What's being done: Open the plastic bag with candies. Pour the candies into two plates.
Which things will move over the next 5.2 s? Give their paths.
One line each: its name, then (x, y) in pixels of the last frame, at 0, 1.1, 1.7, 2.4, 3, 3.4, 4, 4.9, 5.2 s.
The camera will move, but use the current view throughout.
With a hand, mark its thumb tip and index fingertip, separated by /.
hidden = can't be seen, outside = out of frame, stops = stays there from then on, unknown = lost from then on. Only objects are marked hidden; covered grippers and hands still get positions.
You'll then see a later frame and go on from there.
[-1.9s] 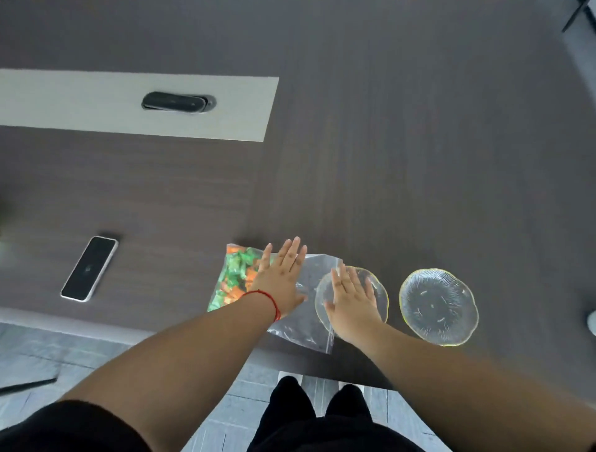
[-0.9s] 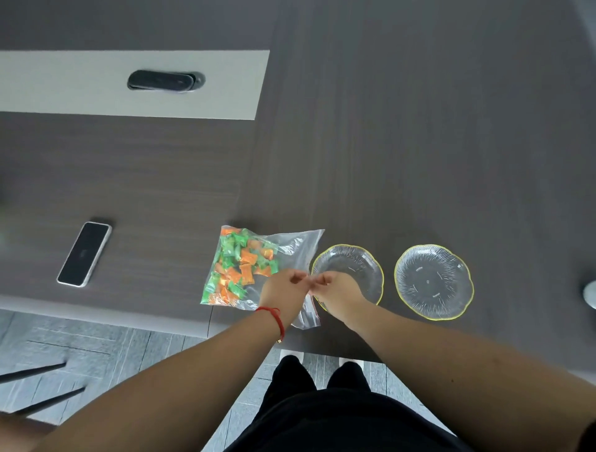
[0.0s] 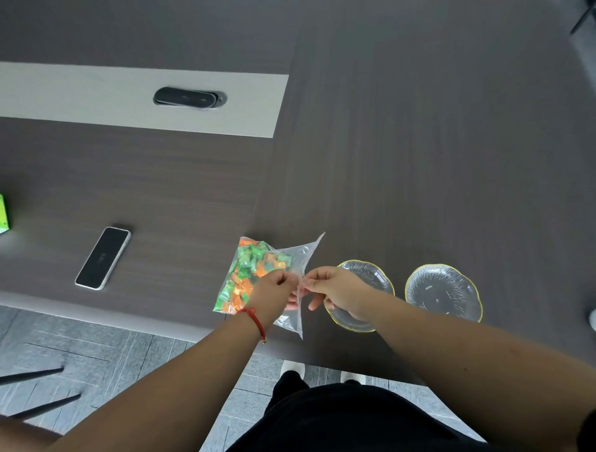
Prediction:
clear plastic zip bag: (268, 281) (270, 284) (285, 277) (268, 253) (286, 249) (309, 273) (324, 281) (345, 282) (343, 281)
left hand: (294, 277)/(298, 287) (294, 285)/(297, 296) (264, 260)/(263, 270) (251, 299)/(246, 305) (232, 293)/(239, 296) (211, 282)/(232, 271) (240, 236)/(249, 240) (265, 230)/(272, 238) (262, 227)/(270, 234)
right hand: (303, 283)/(303, 288) (315, 283)/(314, 291) (305, 295)/(311, 273) (240, 215)/(256, 233) (292, 197)/(294, 208) (354, 238)/(354, 243) (380, 269)/(378, 276) (391, 273)/(389, 279) (392, 272)/(389, 279)

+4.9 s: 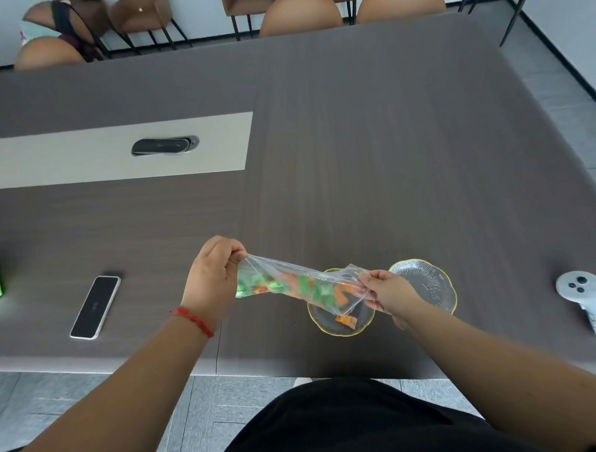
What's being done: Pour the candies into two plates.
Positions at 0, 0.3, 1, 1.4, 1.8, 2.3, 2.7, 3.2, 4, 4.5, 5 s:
clear plastic zip bag: (300, 284) (298, 284) (285, 285) (275, 282) (268, 285) (259, 285) (281, 277) (376, 262) (420, 256) (413, 250) (417, 242)
left hand: (234, 252)/(241, 258) (231, 250)/(239, 255) (213, 254)/(223, 257) (197, 247)/(207, 247) (189, 251)/(197, 252) (176, 262)/(183, 263) (199, 247)/(207, 250) (311, 219)/(317, 223) (402, 191)/(404, 200) (419, 189)/(420, 197) (445, 175)/(436, 185)
right hand: (361, 274)/(361, 280) (362, 273)/(360, 280) (352, 276)/(349, 280) (343, 277)/(341, 282) (337, 276)/(334, 279) (332, 270)/(326, 270) (359, 264)/(349, 262) (458, 272)/(450, 269) (477, 303)/(475, 291) (475, 297)/(475, 290) (474, 288)/(467, 284)

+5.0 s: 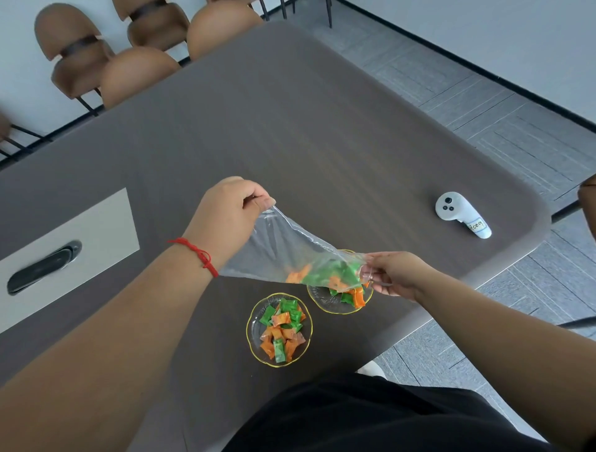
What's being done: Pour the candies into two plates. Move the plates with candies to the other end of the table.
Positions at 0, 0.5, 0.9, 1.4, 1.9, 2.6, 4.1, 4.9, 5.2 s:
clear plastic zip bag: (291, 254) (291, 250) (302, 244) (299, 229) (319, 238) (303, 235) (274, 251) (279, 253) (279, 253)
gold-rimmed glass plate: (279, 330) (279, 330) (279, 330) (279, 330) (279, 330) (279, 330) (279, 330) (280, 327) (259, 324)
gold-rimmed glass plate: (340, 282) (340, 282) (340, 282) (340, 282) (340, 282) (340, 282) (340, 282) (336, 286) (320, 282)
left hand: (266, 195)/(265, 206) (273, 181)/(270, 191) (298, 173)/(296, 179) (288, 176)/(295, 162) (285, 187)/(308, 171) (284, 155)/(292, 146) (243, 322)/(246, 315) (249, 339)/(256, 347) (228, 341)/(237, 349)
right hand: (366, 260)/(359, 259) (371, 254)/(365, 254) (379, 248)/(373, 247) (369, 252)/(364, 250) (371, 255)/(365, 256) (372, 248)/(369, 241) (334, 243)/(329, 236) (348, 255)/(352, 262) (333, 252)/(338, 259)

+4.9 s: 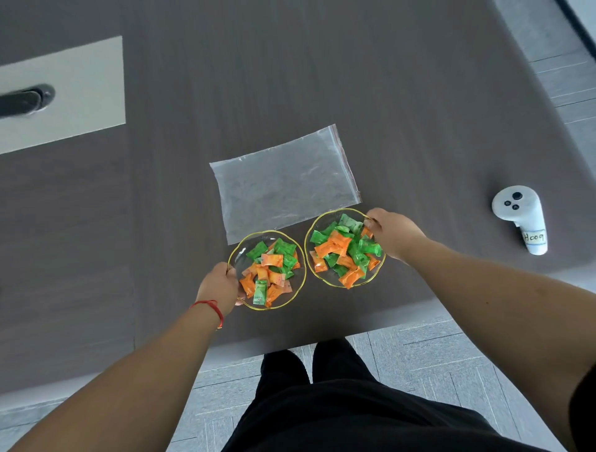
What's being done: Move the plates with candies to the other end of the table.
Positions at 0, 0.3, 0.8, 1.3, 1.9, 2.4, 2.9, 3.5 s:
gold-rimmed glass plate: (266, 270) (244, 260) (153, 217) (60, 141) (62, 87) (74, 88) stops
gold-rimmed glass plate: (346, 248) (331, 238) (255, 187) (167, 124) (137, 79) stops
left hand: (228, 270)/(234, 280) (205, 266)/(212, 278) (120, 237)/(132, 243) (33, 162)/(47, 168) (45, 109)/(52, 112) (55, 111)/(66, 112) (49, 103)/(61, 106) (43, 93)/(50, 108)
right hand: (371, 218)/(371, 226) (357, 208)/(359, 218) (278, 154)/(280, 168) (189, 96)/(195, 110) (159, 60)/(160, 71) (158, 60)/(158, 69) (157, 60)/(162, 72) (150, 61)/(171, 65)

